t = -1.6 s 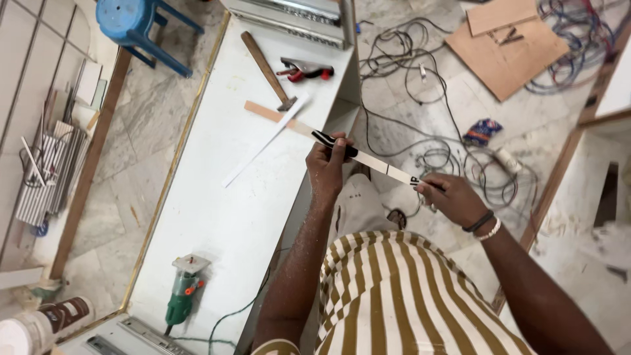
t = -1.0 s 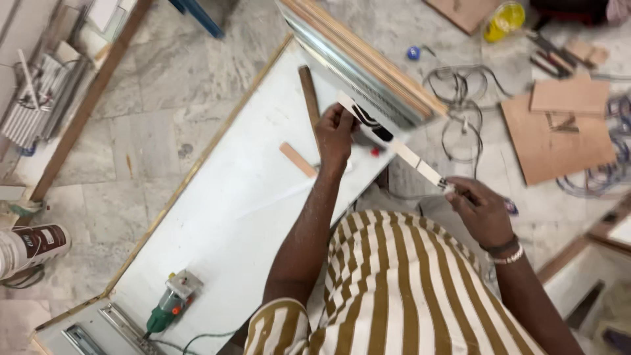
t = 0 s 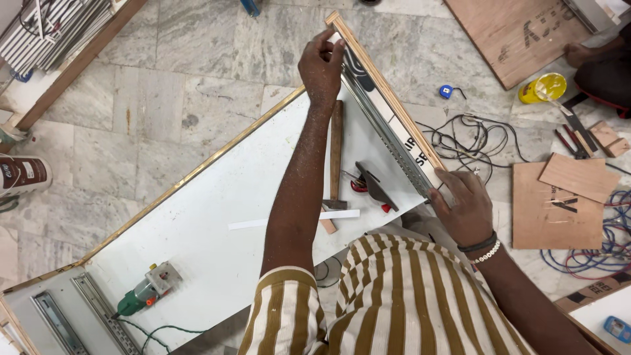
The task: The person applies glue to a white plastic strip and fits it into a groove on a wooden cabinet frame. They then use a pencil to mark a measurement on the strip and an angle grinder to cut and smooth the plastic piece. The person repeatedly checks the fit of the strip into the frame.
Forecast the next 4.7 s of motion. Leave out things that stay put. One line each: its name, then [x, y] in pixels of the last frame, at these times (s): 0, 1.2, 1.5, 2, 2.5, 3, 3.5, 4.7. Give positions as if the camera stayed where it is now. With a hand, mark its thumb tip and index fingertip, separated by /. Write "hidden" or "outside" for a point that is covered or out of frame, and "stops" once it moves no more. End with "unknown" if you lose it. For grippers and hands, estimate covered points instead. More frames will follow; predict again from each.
white plastic strip with black printing: [388, 118] [386, 117] [389, 115] [388, 112] [389, 116] [380, 107] [372, 92] [385, 103]
left hand: [342, 42]/[331, 31] [352, 73]/[324, 37] [358, 78]/[323, 36] [360, 79]/[325, 40] [360, 80]/[328, 52] [354, 79]/[321, 39] [348, 67]/[320, 27] [351, 46]/[320, 28]
right hand: [431, 191]/[438, 170] [432, 188]/[433, 174] [435, 185]/[432, 170] [419, 167]/[411, 144] [420, 170]/[411, 149] [416, 165]/[406, 144] [388, 140]/[387, 112] [396, 111]/[365, 73]

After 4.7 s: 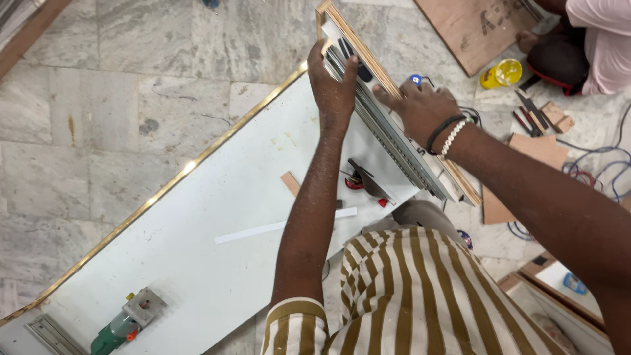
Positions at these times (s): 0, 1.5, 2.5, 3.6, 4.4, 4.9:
white plastic strip with black printing: [393, 118] [426, 102] [371, 67] [372, 36] [376, 25] [371, 26]
left hand: [355, 60]/[321, 40] [458, 135]/[433, 122] outside outside outside outside
right hand: [406, 127]/[375, 89] [430, 112]/[399, 60] [384, 86]/[351, 35] [428, 116]/[423, 96] [447, 118]/[446, 111] [453, 117]/[444, 120]

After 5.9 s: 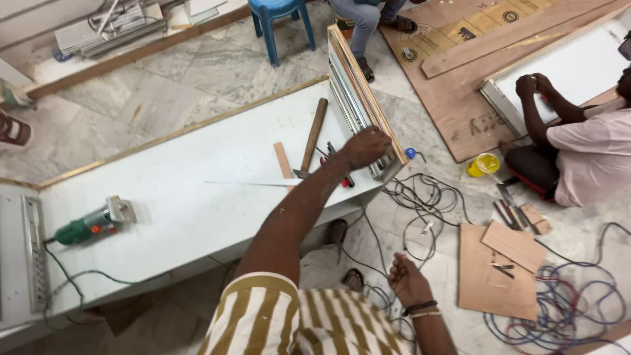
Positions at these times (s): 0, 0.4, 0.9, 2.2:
white plastic strip with black printing: [361, 110] [361, 237] outside outside
left hand: [382, 148]/[386, 149] [356, 245]/[355, 237] outside outside
right hand: [406, 256]/[398, 256] [410, 283]/[406, 276] outside/[191, 354] outside

